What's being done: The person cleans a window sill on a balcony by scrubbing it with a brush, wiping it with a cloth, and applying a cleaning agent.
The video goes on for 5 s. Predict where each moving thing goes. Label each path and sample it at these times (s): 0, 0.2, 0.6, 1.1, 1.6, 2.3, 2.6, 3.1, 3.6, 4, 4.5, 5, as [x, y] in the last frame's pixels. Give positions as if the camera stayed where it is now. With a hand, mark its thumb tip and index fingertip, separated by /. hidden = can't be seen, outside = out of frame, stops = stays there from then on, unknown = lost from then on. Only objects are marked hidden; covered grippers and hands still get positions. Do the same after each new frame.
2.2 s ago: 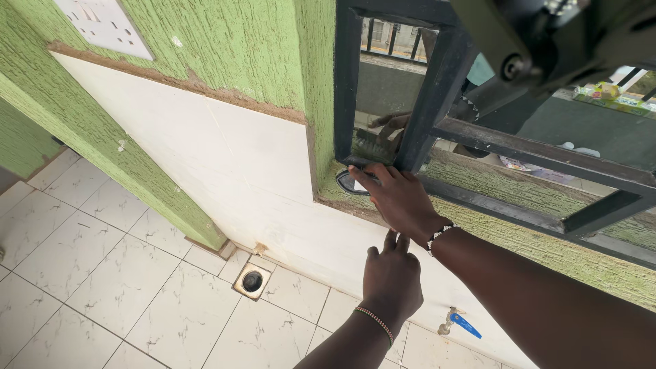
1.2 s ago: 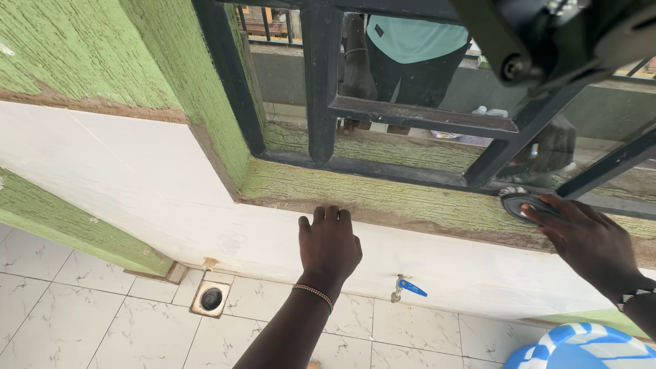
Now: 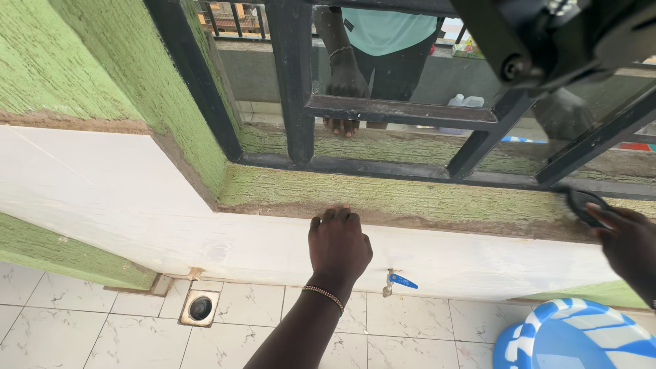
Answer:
black scrub brush with white bristles: [591, 210] [634, 210] [304, 185] [459, 206] [487, 204] [589, 217] [325, 200] [319, 180] [571, 216] [429, 217] [649, 233] [499, 202]
left hand: [356, 233]/[351, 224] [355, 236]/[346, 222] [317, 244]/[300, 212] [330, 250]/[313, 205] [340, 250]/[325, 203] [345, 257]/[328, 204] [317, 258]/[296, 211] [282, 241]/[262, 204] [330, 233]/[320, 195] [397, 243]/[386, 223] [456, 251]/[446, 216] [467, 244]/[458, 203]
right hand: [583, 235]/[580, 209] [594, 223]/[602, 198] [315, 210]/[306, 184] [455, 231]/[456, 208] [491, 232]/[494, 209] [559, 225]/[577, 213] [329, 221]/[331, 194] [323, 201]/[318, 180] [544, 227]/[554, 205] [437, 238]/[435, 211] [621, 244]/[638, 223] [503, 223]/[502, 193]

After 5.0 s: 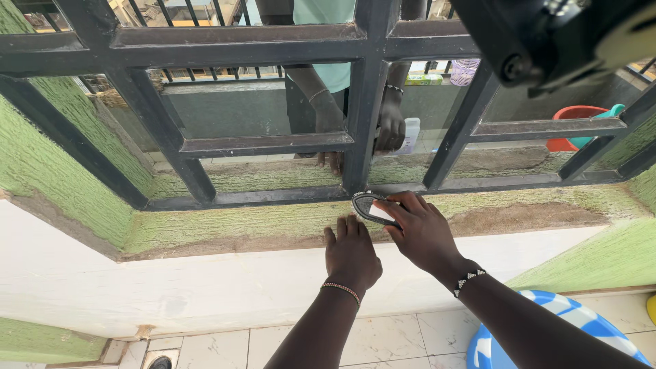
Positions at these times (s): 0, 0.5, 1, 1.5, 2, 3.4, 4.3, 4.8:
black scrub brush with white bristles: [378, 210] [380, 210] [369, 202] [355, 200] [474, 192] [646, 204] [574, 213] [643, 185]
left hand: [369, 254]/[356, 216] [364, 258]/[350, 222] [371, 256]/[358, 221] [380, 238]/[362, 222] [368, 239]/[357, 236] [453, 235]/[442, 224] [527, 246]/[516, 228] [530, 237]/[520, 234]
right hand: [387, 229]/[378, 201] [390, 227]/[377, 202] [381, 218]/[366, 196] [370, 211]/[347, 200] [485, 206]/[462, 189] [636, 215]/[643, 187] [576, 217]/[569, 198] [636, 203]/[636, 185]

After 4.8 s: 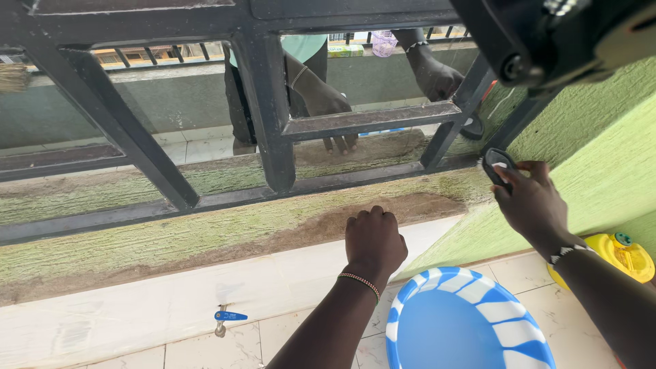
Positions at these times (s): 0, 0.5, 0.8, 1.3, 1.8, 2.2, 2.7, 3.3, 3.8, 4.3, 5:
black scrub brush with white bristles: [502, 172] [498, 182] [498, 182] [461, 211] [389, 201] [389, 199] [388, 197] [388, 196] [391, 197] [386, 195] [384, 205]
left hand: [392, 236]/[385, 232] [390, 234]/[383, 230] [389, 237]/[383, 232] [389, 244]/[384, 222] [383, 250]/[387, 220] [386, 245]/[389, 223] [387, 250]/[383, 224] [387, 252]/[383, 213] [391, 243]/[384, 214] [389, 240]/[381, 213] [351, 330]/[352, 286]
right hand: [495, 191]/[498, 172] [496, 203]/[489, 183] [492, 199]/[492, 175] [451, 213]/[458, 188] [391, 217]/[389, 196] [391, 216]/[392, 197] [392, 213]/[394, 193] [391, 214]/[397, 192] [395, 214]/[400, 192] [391, 214]/[393, 191] [369, 231]/[383, 199]

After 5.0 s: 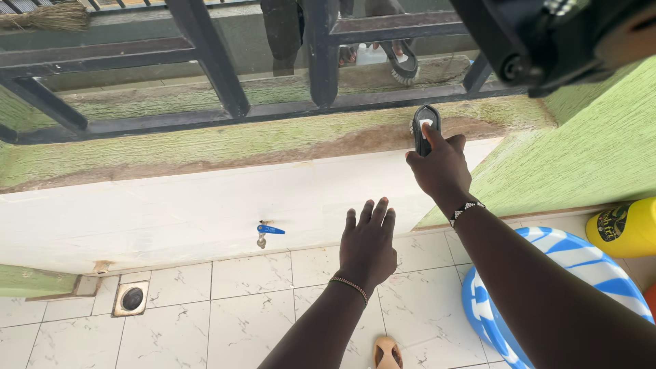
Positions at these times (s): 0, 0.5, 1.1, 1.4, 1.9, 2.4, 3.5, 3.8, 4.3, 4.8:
black scrub brush with white bristles: [426, 131] [261, 162] [105, 154] [44, 151] [77, 152] [325, 151] [356, 139] [518, 135] [456, 129] [561, 109]
left hand: [384, 244]/[388, 207] [261, 225]/[260, 203] [138, 193]/[124, 178] [84, 188]/[72, 177] [71, 189]/[55, 161] [111, 202]/[94, 167] [309, 160]/[297, 109] [338, 154]/[337, 108] [419, 156]/[422, 125] [483, 163]/[479, 127]
right hand: [409, 156]/[425, 126] [257, 188]/[272, 151] [121, 179]/[111, 142] [64, 175]/[51, 143] [102, 176]/[80, 160] [307, 169]/[316, 148] [366, 162]/[360, 139] [503, 148]/[519, 129] [461, 152]/[458, 126] [550, 131]/[555, 110]

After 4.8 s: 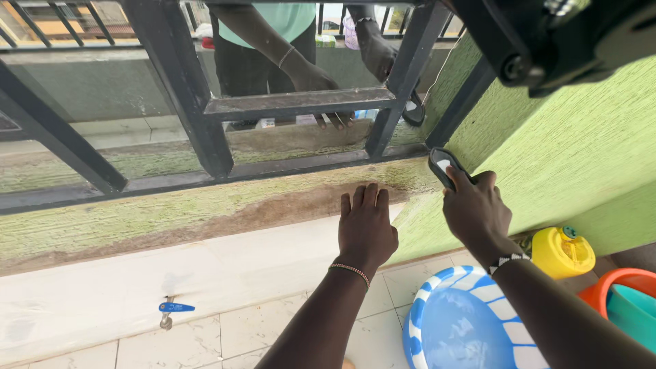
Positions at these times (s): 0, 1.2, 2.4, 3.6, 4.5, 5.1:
black scrub brush with white bristles: [449, 170] [446, 176] [438, 184] [451, 176] [451, 179] [421, 213]
left hand: [386, 225]/[379, 189] [382, 220]/[377, 196] [387, 215]/[380, 203] [389, 221]/[379, 202] [383, 232]/[379, 204] [368, 192]/[370, 177]
right hand: [442, 191]/[446, 170] [437, 200]/[444, 168] [436, 209]/[438, 182] [448, 201]/[458, 174] [443, 188]/[450, 179] [439, 198]/[414, 210]

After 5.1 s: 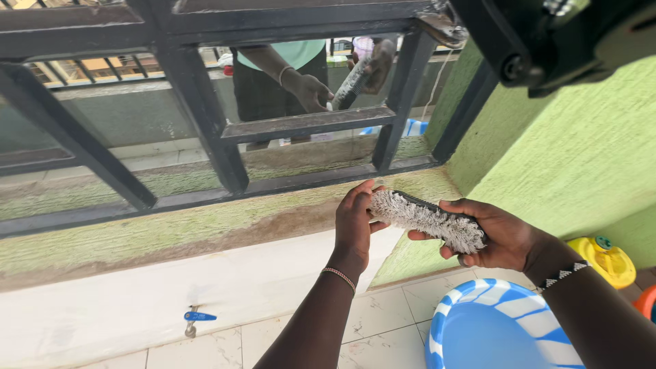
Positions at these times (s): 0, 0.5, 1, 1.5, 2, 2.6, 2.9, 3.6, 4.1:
black scrub brush with white bristles: [426, 219] [257, 233] [134, 245] [86, 232] [67, 235] [72, 229] [76, 227] [56, 231] [47, 234]
left hand: [375, 200]/[378, 186] [207, 219]/[228, 215] [111, 253]/[104, 237] [73, 249]/[59, 229] [58, 250]/[40, 222] [59, 244]/[44, 221] [53, 242]/[56, 227] [40, 235]/[53, 228] [25, 238]/[41, 232]
right hand: [443, 205]/[421, 217] [299, 198]/[292, 218] [183, 237]/[208, 218] [134, 229]/[171, 202] [128, 239]/[161, 210] [139, 240]/[171, 213] [144, 231]/[167, 215] [127, 221]/[148, 219] [123, 225]/[144, 222]

